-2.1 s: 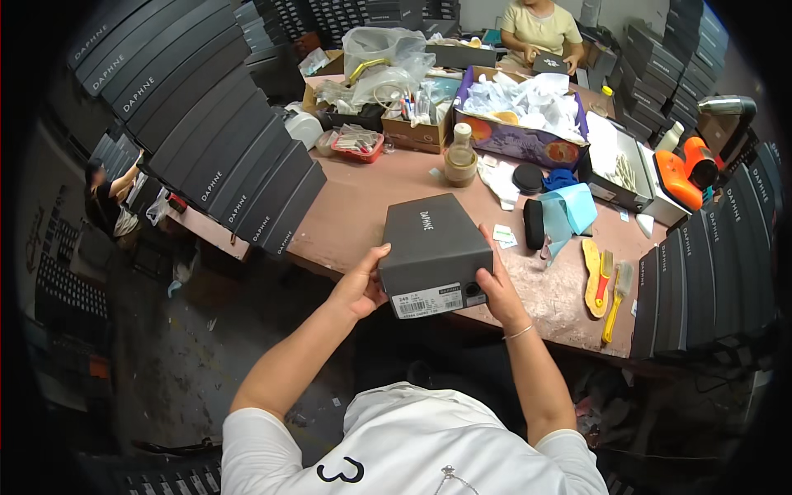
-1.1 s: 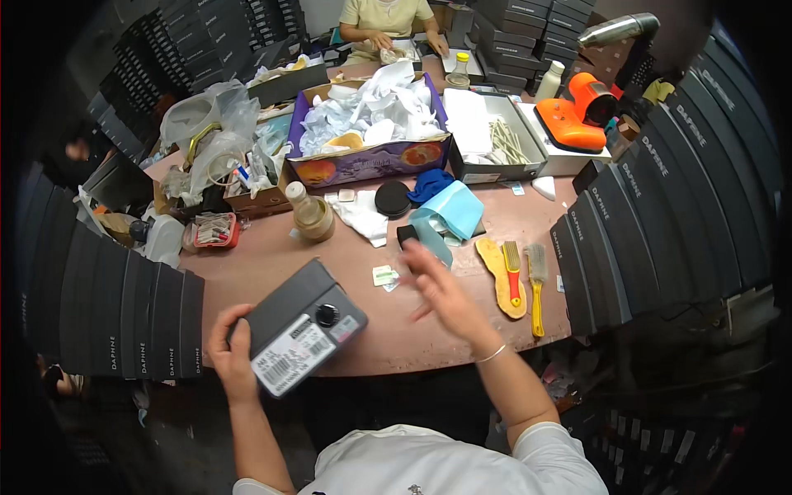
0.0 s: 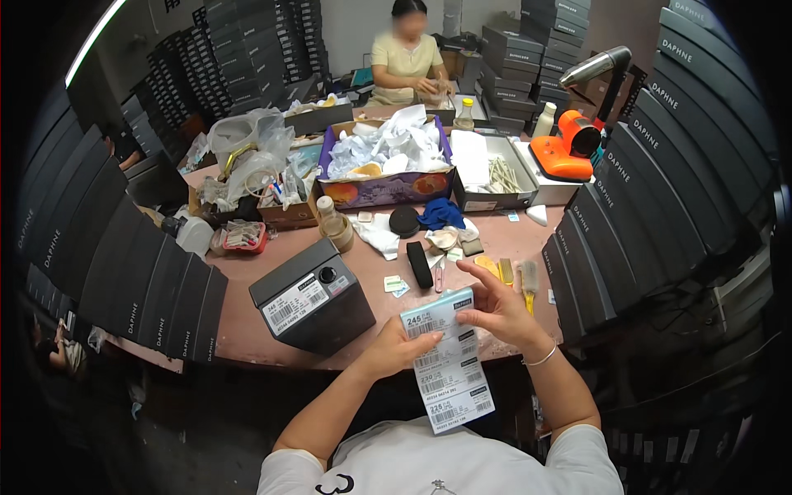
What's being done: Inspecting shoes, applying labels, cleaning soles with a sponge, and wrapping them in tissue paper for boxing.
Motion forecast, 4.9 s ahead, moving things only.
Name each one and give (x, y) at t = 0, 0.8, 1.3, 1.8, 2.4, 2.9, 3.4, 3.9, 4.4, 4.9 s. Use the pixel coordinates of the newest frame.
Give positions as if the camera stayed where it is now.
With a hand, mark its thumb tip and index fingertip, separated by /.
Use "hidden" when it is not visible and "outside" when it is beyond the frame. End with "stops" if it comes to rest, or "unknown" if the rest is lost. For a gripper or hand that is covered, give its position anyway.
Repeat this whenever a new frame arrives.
dark grey shoebox base: (317, 307) (317, 307) (317, 307) (317, 307) (340, 307) (316, 313) (309, 317) stops
dark grey DAPHNE shoebox lid: (292, 269) (292, 269) (292, 269) (292, 269) (313, 280) (291, 289) (291, 293) (294, 293) stops
blue label backing strip: (447, 359) (455, 323) (459, 218) (454, 223) stops
white size 245 barcode label: (439, 318) (467, 287) (539, 253) (487, 303) (383, 315) (321, 318) (318, 330) stops
left hand: (436, 333)/(443, 317) (454, 283)/(457, 288) (408, 183)/(416, 195) (445, 284)/(442, 272) (301, 327)/(292, 301) (318, 362)/(287, 313) (317, 364)/(292, 316) (321, 356)/(292, 316) stops
right hand: (463, 311)/(457, 271) (486, 285)/(487, 276) (558, 257)/(559, 255) (505, 297)/(509, 292) (395, 289)/(402, 279) (323, 295)/(332, 280) (320, 311)/(328, 292) (320, 312)/(327, 293) (318, 315)/(322, 294) (327, 311)/(302, 241)

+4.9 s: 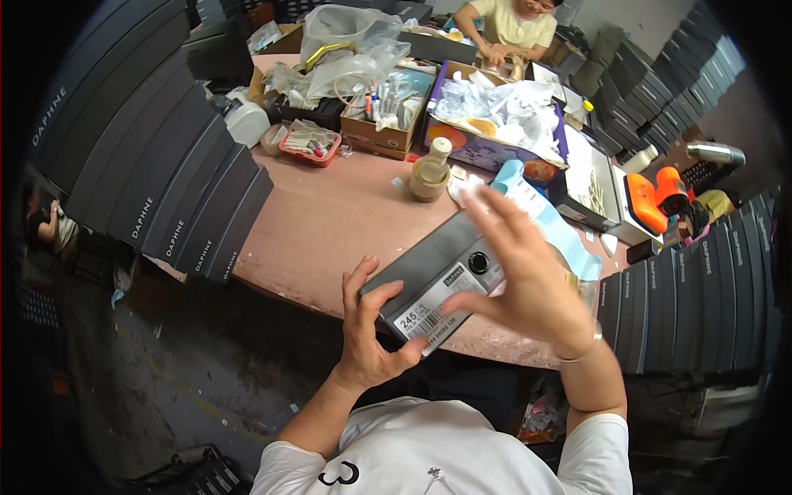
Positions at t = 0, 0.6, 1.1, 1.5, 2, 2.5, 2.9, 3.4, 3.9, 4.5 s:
dark grey shoebox base: (443, 297) (456, 377) (469, 286) stops
dark grey DAPHNE shoebox lid: (423, 261) (453, 301) (455, 284) (345, 289) (356, 288) stops
white size 245 barcode label: (432, 313) (435, 384) hidden hidden hidden hidden hidden hidden hidden hidden
champagne flat shoe with bow: hidden hidden hidden (477, 280) (494, 277) (464, 333) (465, 322) (418, 324) (432, 324) (436, 325)
white paper stuffing ball: hidden hidden hidden hidden (472, 242) (423, 351) (439, 378) (407, 353) (429, 362) (437, 365)
white foam toe pad: hidden hidden hidden hidden (483, 263) (452, 328) (441, 339) (451, 315) (427, 318) (416, 297)
left hand: (422, 339)/(393, 285) (403, 317)/(395, 290) (420, 300)/(412, 281) (320, 292)/(309, 256) (452, 328)/(449, 313) (451, 262)/(473, 282) (430, 298)/(452, 304) (390, 304)/(420, 301) (414, 301)/(432, 297) (406, 304)/(433, 301)
right hand: (452, 292)/(466, 200) (478, 377)/(498, 328) (488, 299)/(493, 276) (415, 352)/(419, 307) (502, 261)/(496, 251) (471, 301)/(465, 289) (452, 339)/(452, 306) (466, 270)/(464, 264) (444, 335)/(431, 317) (425, 317)/(426, 301)

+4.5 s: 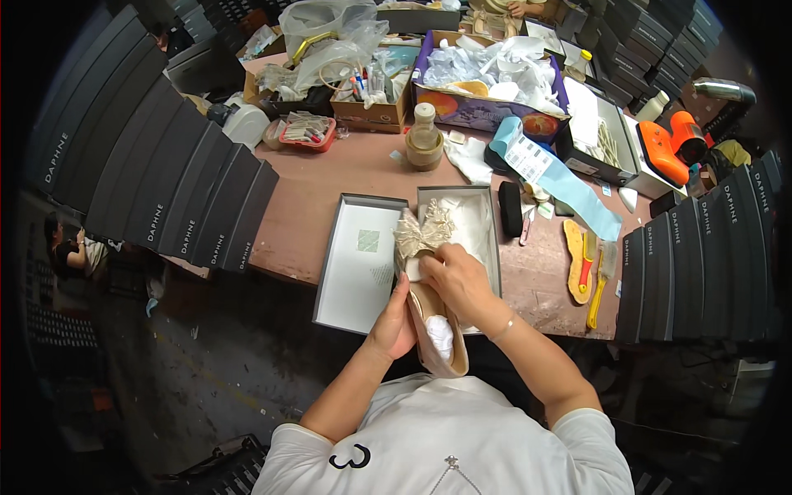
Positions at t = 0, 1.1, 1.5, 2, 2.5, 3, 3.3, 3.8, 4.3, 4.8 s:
champagne flat shoe with bow: (429, 291) (435, 292) (441, 292) (453, 297) (442, 293) (436, 298) (435, 298) (367, 254) (346, 247) (346, 247)
champagne flat shoe with bow: (445, 229) (445, 229) (445, 229) (445, 229) (445, 229) (445, 229) (445, 229) (445, 229) (425, 256) (425, 274)
white paper stuffing ball: (439, 334) (439, 332) (449, 327) (460, 321) (438, 283) (430, 280) (422, 279) (362, 232) (347, 229) (347, 229)
translucent plastic toe insert: hidden (437, 289) (437, 273) hidden hidden hidden hidden hidden hidden hidden
translucent plastic toe insert: hidden hidden hidden hidden hidden hidden hidden hidden (420, 229) (428, 259)
white paper stuffing wad: hidden hidden hidden hidden hidden hidden hidden (447, 256) (450, 253) (465, 215)
left hand: (402, 272)/(433, 268) (419, 274)/(441, 272) (426, 278)/(445, 268) (437, 296)/(444, 275) (421, 295)/(433, 277) (428, 308)/(428, 283) (430, 313)/(423, 284) (362, 253)/(362, 242) (416, 255)/(442, 250) (400, 268)/(424, 264)
right hand: (426, 286)/(426, 269) (448, 329)/(430, 287) (445, 273)/(442, 261) (448, 254)/(434, 203) (444, 303)/(446, 281) (429, 287)/(444, 265) (423, 278)/(439, 225) (438, 299)/(450, 248) (451, 280)/(462, 233) (434, 252)/(443, 234)

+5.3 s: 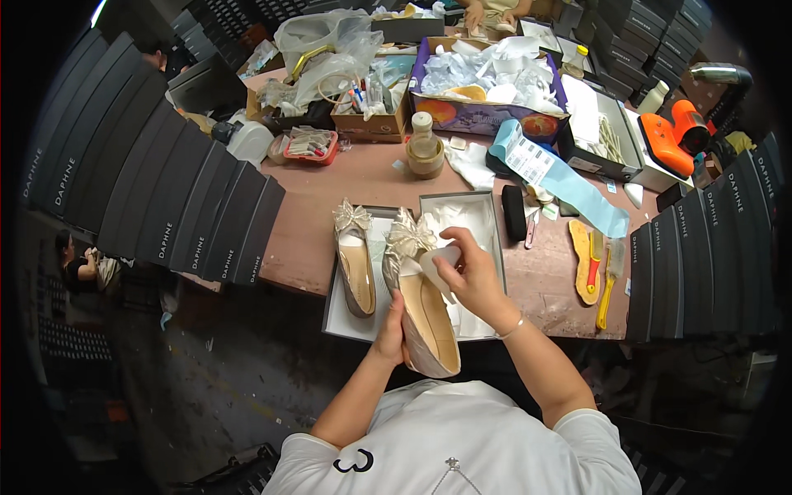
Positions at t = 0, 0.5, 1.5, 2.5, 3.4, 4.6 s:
champagne flat shoe with bow: (420, 297) (425, 300) (407, 306) (434, 299) (390, 273) (447, 289)
translucent plastic toe insert: (439, 266) (431, 269) (394, 277) hidden hidden hidden
white paper stuffing wad: (460, 220) (460, 220) (460, 220) (425, 283) (383, 220) hidden
left hand: (393, 290)/(431, 288) (406, 294)/(430, 288) (392, 304)/(421, 300) (436, 310)/(436, 291) (376, 279)/(400, 267) (445, 294)/(434, 279)
right hand: (441, 257)/(446, 248) (444, 292)/(435, 254) (462, 272)/(458, 232) (437, 290)/(435, 267) (454, 261)/(449, 221) (494, 168)/(495, 150)

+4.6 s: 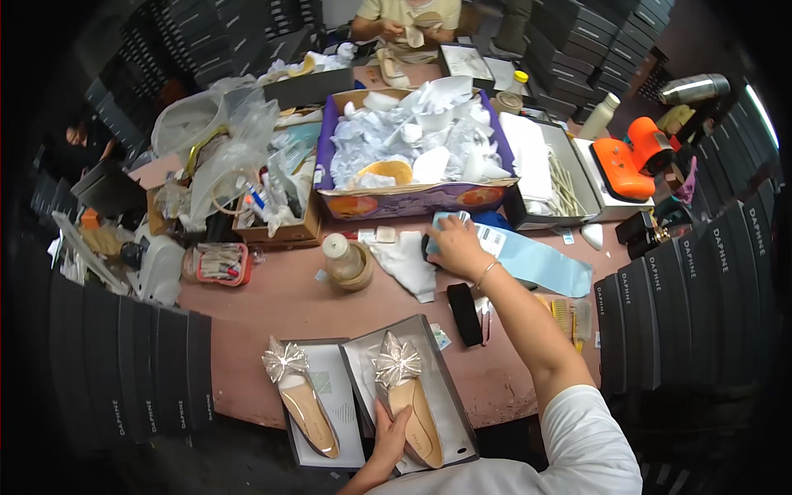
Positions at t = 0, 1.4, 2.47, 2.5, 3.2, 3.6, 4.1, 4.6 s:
blue label backing strip: (514, 254) (555, 271) stops
champagne flat shoe with bow: (407, 400) (403, 373) (406, 392) (407, 393) (406, 403) stops
crumpled white tissue paper: hidden hidden hidden hidden hidden hidden (345, 154) (360, 177)
left hand: (406, 408)/(391, 390) (420, 402)/(412, 381) (422, 403)/(406, 380) (421, 403)/(404, 381) (417, 348)/(403, 323) (409, 338)/(386, 311) (416, 315)/(403, 294) (420, 316)/(412, 300)
right hand: (433, 254)/(432, 231) (376, 149)/(382, 143) (393, 148)/(386, 148) (403, 142)/(397, 142) (405, 138)/(413, 129) (422, 130)/(419, 131) (362, 165)/(359, 156) (359, 190)/(360, 175)

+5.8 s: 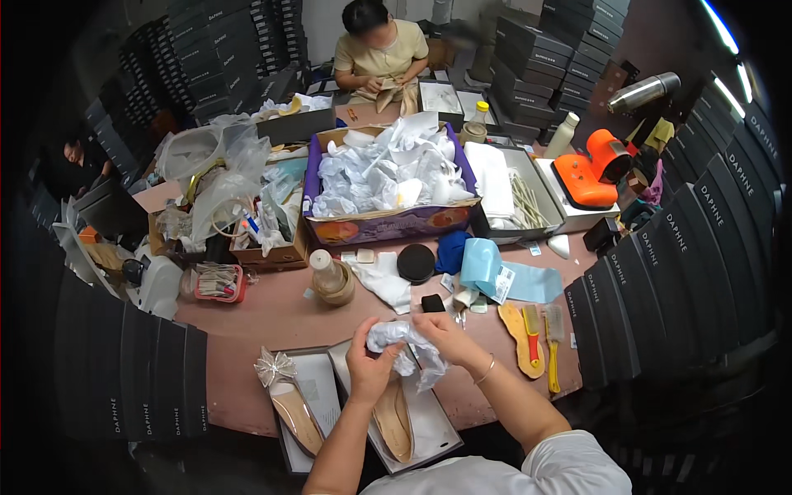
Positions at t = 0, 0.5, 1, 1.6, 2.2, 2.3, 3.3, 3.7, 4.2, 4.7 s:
crumpled white tissue paper: (406, 346) (407, 383) (419, 391) (401, 349) (424, 354) (423, 360) (413, 440) (433, 395) (450, 374) (519, 347)
white tissue paper sheet: hidden hidden hidden hidden hidden hidden hidden hidden (366, 384) (369, 436)
left hand: (402, 344)/(376, 318) (367, 372)/(365, 361) (390, 385)/(390, 374) (364, 328)/(368, 320) (386, 340)/(391, 337) (382, 344)/(389, 341) (370, 382)/(375, 391) (395, 406)/(364, 381) (347, 431)/(357, 413) (323, 435)/(336, 414)
right hand: (407, 327)/(414, 337) (458, 274)/(458, 255) (400, 226)/(404, 225) (415, 351)/(403, 327) (439, 331)/(437, 330) (442, 341)/(440, 342) (427, 442)/(410, 428) (458, 382)/(452, 378) (572, 321)/(558, 314) (568, 318)/(562, 309)

